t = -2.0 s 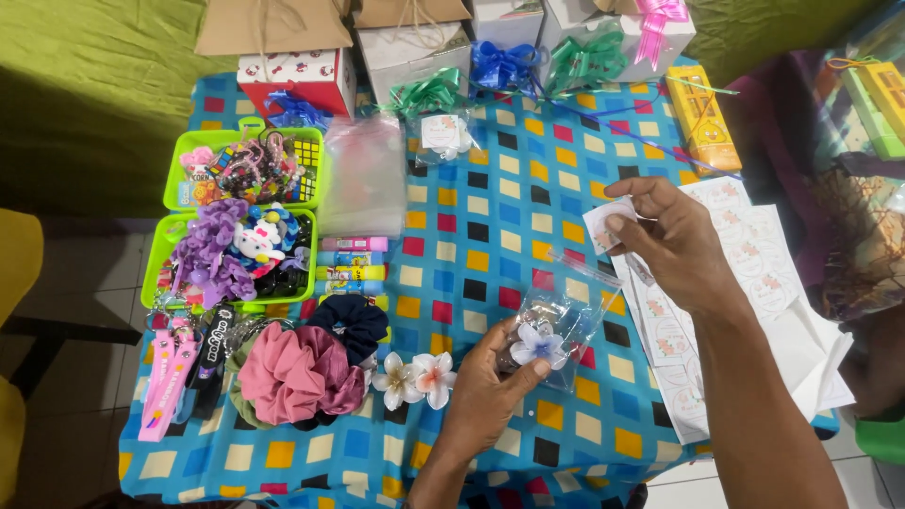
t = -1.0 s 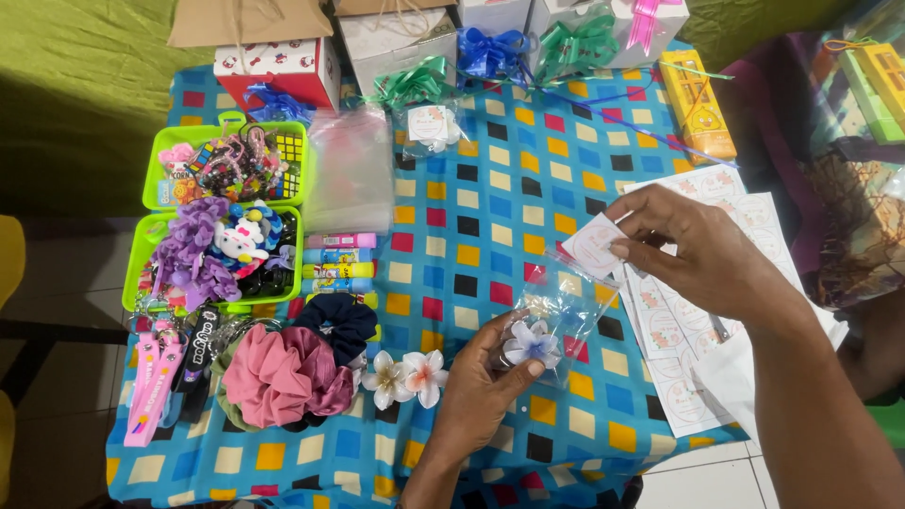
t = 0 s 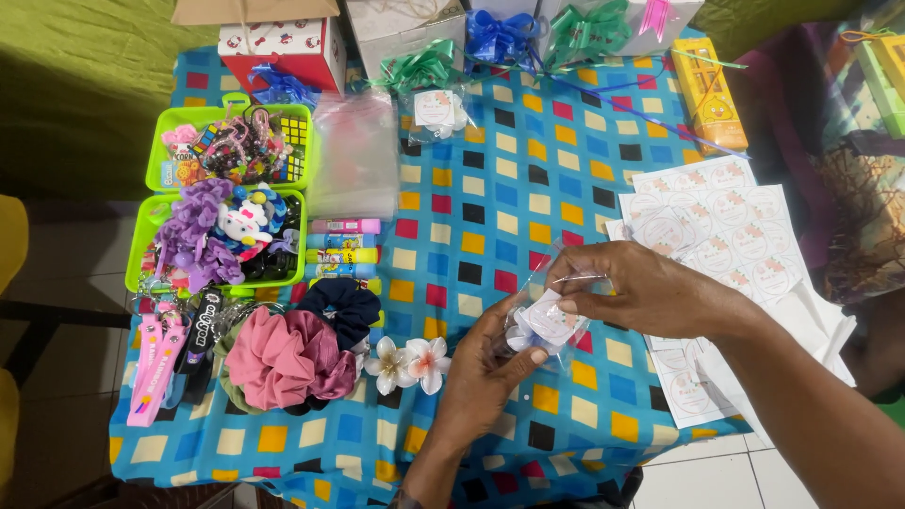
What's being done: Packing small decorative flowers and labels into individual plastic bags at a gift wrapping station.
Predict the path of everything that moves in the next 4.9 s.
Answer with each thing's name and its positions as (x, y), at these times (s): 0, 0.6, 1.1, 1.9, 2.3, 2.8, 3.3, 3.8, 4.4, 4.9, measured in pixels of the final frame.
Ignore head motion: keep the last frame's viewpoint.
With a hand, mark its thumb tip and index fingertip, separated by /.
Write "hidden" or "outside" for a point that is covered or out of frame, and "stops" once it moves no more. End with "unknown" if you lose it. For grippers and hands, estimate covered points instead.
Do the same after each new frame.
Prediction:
blue and white flower: (526, 331) (521, 327) (525, 333) (522, 328) (519, 326) (511, 325) (511, 329) (536, 322) (527, 307) (526, 302)
clear plastic bag: (544, 311) (540, 305) (547, 318) (543, 310) (535, 308) (523, 301) (511, 316) (540, 326) (532, 312) (534, 309)
square floral label: (553, 318) (552, 325) (547, 344) (537, 347) (526, 345) (522, 346) (515, 351) (551, 346) (539, 322) (541, 320)
left hand: (543, 350)/(527, 293) (541, 347)/(520, 289) (543, 350)/(525, 291) (512, 333)/(515, 297) (498, 315)/(506, 302) (477, 304)/(469, 293) (484, 328)/(482, 310) (558, 380)/(502, 265) (536, 338)/(515, 324) (538, 336)/(523, 307)
right hand: (554, 304)/(546, 304) (553, 312)/(556, 309) (556, 334)/(538, 327) (566, 325)/(563, 315) (559, 331)/(554, 321) (568, 313)/(580, 309) (560, 322)/(557, 310) (591, 316)/(594, 308) (541, 346)/(535, 307) (556, 338)/(545, 267)

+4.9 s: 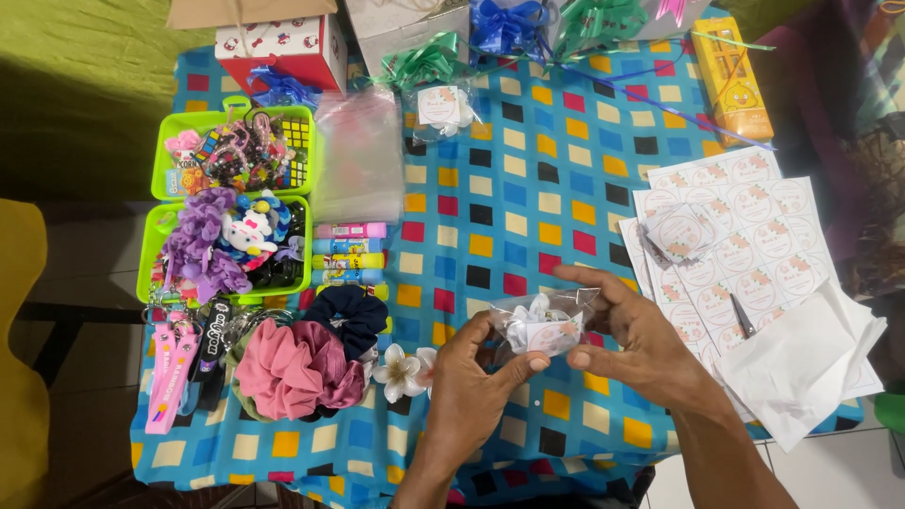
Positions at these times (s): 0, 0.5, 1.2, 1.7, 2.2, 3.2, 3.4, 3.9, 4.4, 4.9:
blue and white flower: (534, 315) (532, 316) (530, 296) (511, 100) (500, 101) stops
clear plastic bag: (543, 322) (543, 322) (545, 295) (519, 97) (505, 94) stops
square floral label: (550, 335) (553, 329) (555, 300) (524, 89) (506, 90) stops
left hand: (547, 350)/(532, 316) (545, 341)/(535, 313) (544, 320)/(520, 275) (581, 382)/(577, 334) (579, 377)/(581, 346) (580, 380)/(587, 349) (574, 377)/(573, 364) (572, 400)/(581, 361) (559, 386)/(570, 354) (560, 383)/(569, 350)
right hand: (566, 351)/(554, 274) (550, 344)/(542, 306) (555, 316)/(554, 278) (520, 97)/(550, 74) (502, 93)/(531, 71) (486, 307)/(478, 287) (450, 345)/(441, 320) (487, 257)/(483, 245) (387, 177)/(388, 196) (382, 181)/(378, 183)

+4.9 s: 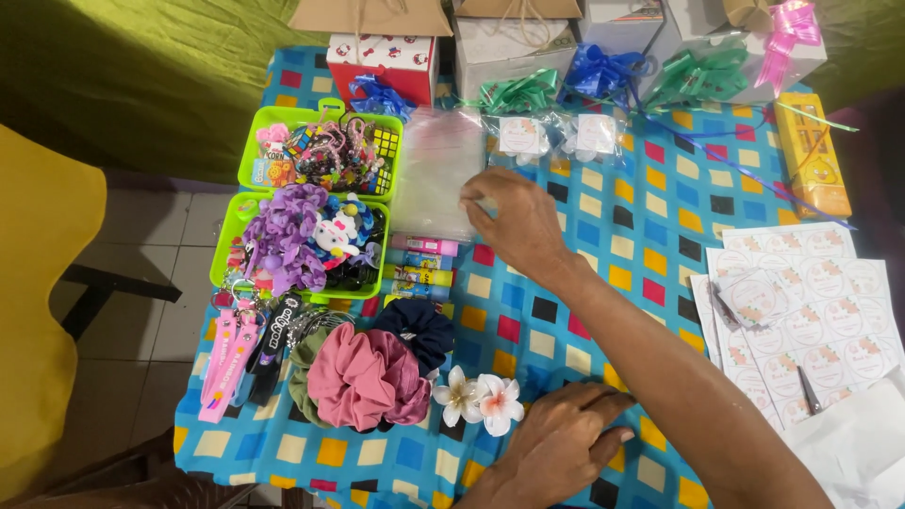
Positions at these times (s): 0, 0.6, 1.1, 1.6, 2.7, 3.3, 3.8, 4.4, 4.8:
pink and white flower: (496, 403) (496, 403) (496, 403) (496, 403) hidden (631, 345) (657, 413) (655, 420) (648, 412)
clear plastic bag: (441, 177) (602, 381) (615, 408) (626, 428) (540, 441) (605, 446) (618, 462) (623, 464) (620, 458)
left hand: (625, 432)/(634, 398) (591, 370)/(602, 339) (606, 402)/(609, 378) (619, 411)/(603, 362) (526, 379)/(526, 371) (587, 373)/(587, 368) (605, 384)/(606, 387) (604, 377)/(602, 375) (602, 372)/(601, 375)
right hand: (468, 202)/(464, 203) (621, 428)/(622, 424) (642, 375)/(639, 375) (656, 384)/(654, 386) (503, 401)/(511, 389) (650, 341)/(631, 320) (644, 422)/(623, 404) (653, 426)/(615, 393) (648, 413)/(611, 359)

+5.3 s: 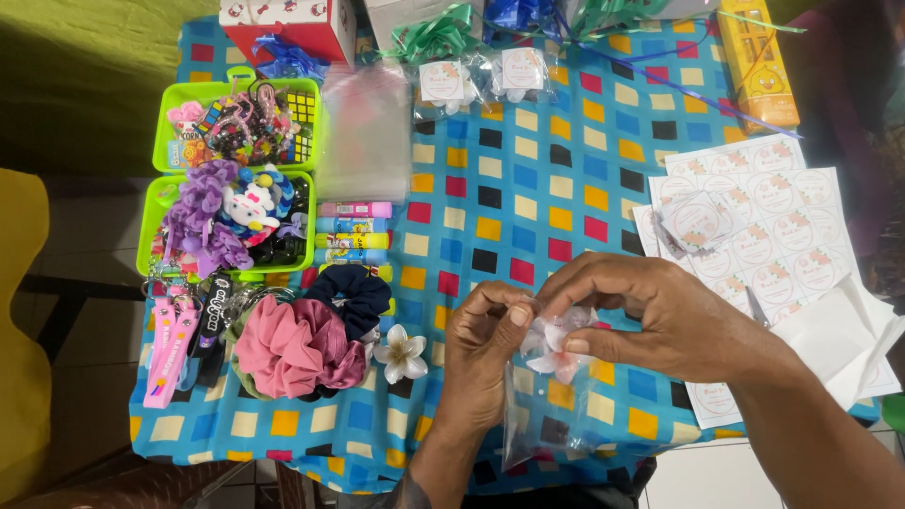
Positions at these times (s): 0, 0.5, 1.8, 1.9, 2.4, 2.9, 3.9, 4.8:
pink and white flower: (561, 346) (574, 312) (560, 345) (552, 339) (562, 320) (561, 323) stops
clear plastic bag: (546, 392) (583, 395) (556, 374) (558, 366) (561, 344) (562, 344) (559, 343) (557, 330)
left hand: (525, 309)/(526, 308) (511, 308)/(518, 322) (529, 296)/(532, 297) (524, 285)/(544, 281) (567, 336)/(564, 304) (564, 334)/(559, 286) (555, 329)/(554, 291) (561, 327)/(549, 280)
right hand: (566, 339)/(545, 322) (583, 317)/(578, 290) (563, 353)/(553, 315) (562, 337)/(552, 309) (562, 309)/(571, 284) (577, 304)/(558, 299) (593, 313)/(597, 300) (573, 309)/(572, 303)

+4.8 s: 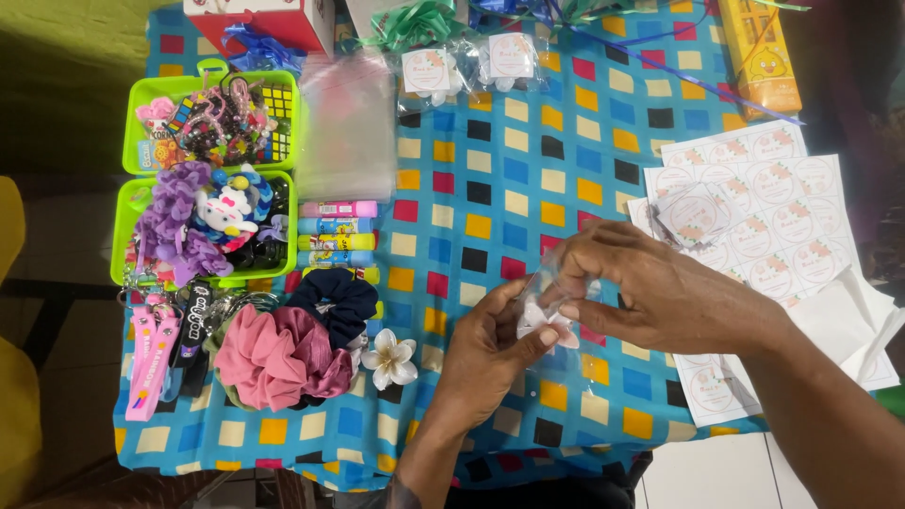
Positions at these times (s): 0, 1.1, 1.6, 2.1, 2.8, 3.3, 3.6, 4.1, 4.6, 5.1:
pink and white flower: (546, 325) (540, 331) (530, 329) (520, 322) (522, 322) (520, 325) (521, 329) stops
clear plastic bag: (549, 332) (546, 318) (543, 297) (541, 293) (547, 293) (544, 293) (547, 297) (540, 300) (536, 304) (534, 308)
square floral label: hidden hidden hidden (687, 212) (667, 197) (586, 206) (594, 220) (557, 296) (533, 317) (528, 331)
left hand: (553, 330)/(541, 279) (564, 342)/(561, 301) (548, 342)/(534, 290) (533, 331)/(523, 291) (537, 335)/(527, 289) (533, 337)/(523, 287) (535, 344)/(528, 291) (537, 348)/(528, 290) (545, 368)/(516, 278) (546, 360)/(515, 275)
right hand: (565, 312)/(564, 305) (572, 317)/(560, 315) (593, 266)/(586, 265) (691, 208)/(720, 178) (684, 193)/(674, 193) (596, 211)/(605, 176) (607, 218)/(612, 174) (572, 261)/(561, 286) (551, 319)/(526, 287) (534, 317)/(528, 314)

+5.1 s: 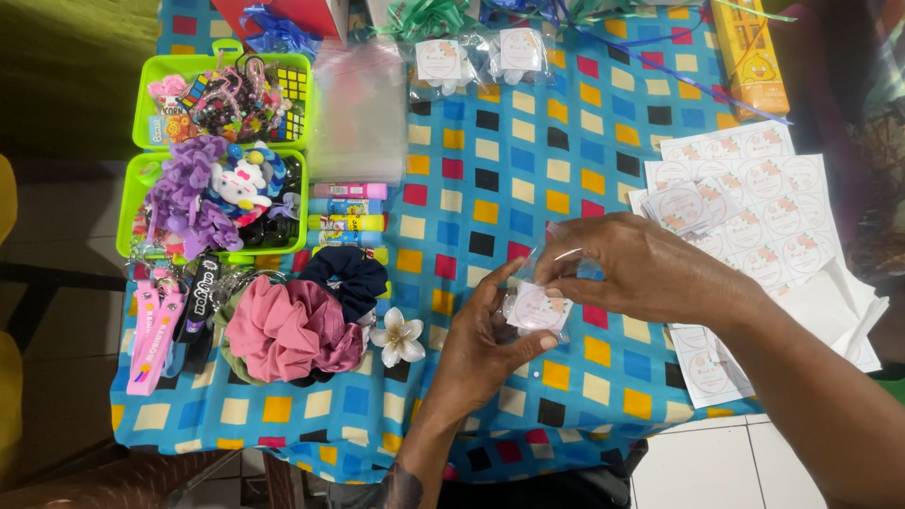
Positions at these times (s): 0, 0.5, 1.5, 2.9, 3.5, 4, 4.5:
pink and white flower: (527, 314) (529, 309) (545, 304) (564, 293) (554, 275) (538, 256) (583, 53)
clear plastic bag: (544, 287) (549, 291) (555, 286) (566, 297) (559, 282) (539, 264) (589, 44)
square floral label: (539, 308) (539, 327) (545, 326) (570, 315) (556, 294) (541, 271) (588, 35)
left hand: (555, 337)/(524, 258) (548, 330)/(531, 270) (509, 291)/(512, 282) (578, 338)/(530, 251) (559, 317)/(543, 284) (550, 298)/(529, 269) (545, 317)/(542, 282)
right hand: (547, 293)/(540, 291) (591, 280)/(568, 250) (580, 284)/(609, 267) (612, 271)/(610, 273) (565, 305)/(562, 260) (557, 292)/(548, 271) (599, 44)/(606, 55)

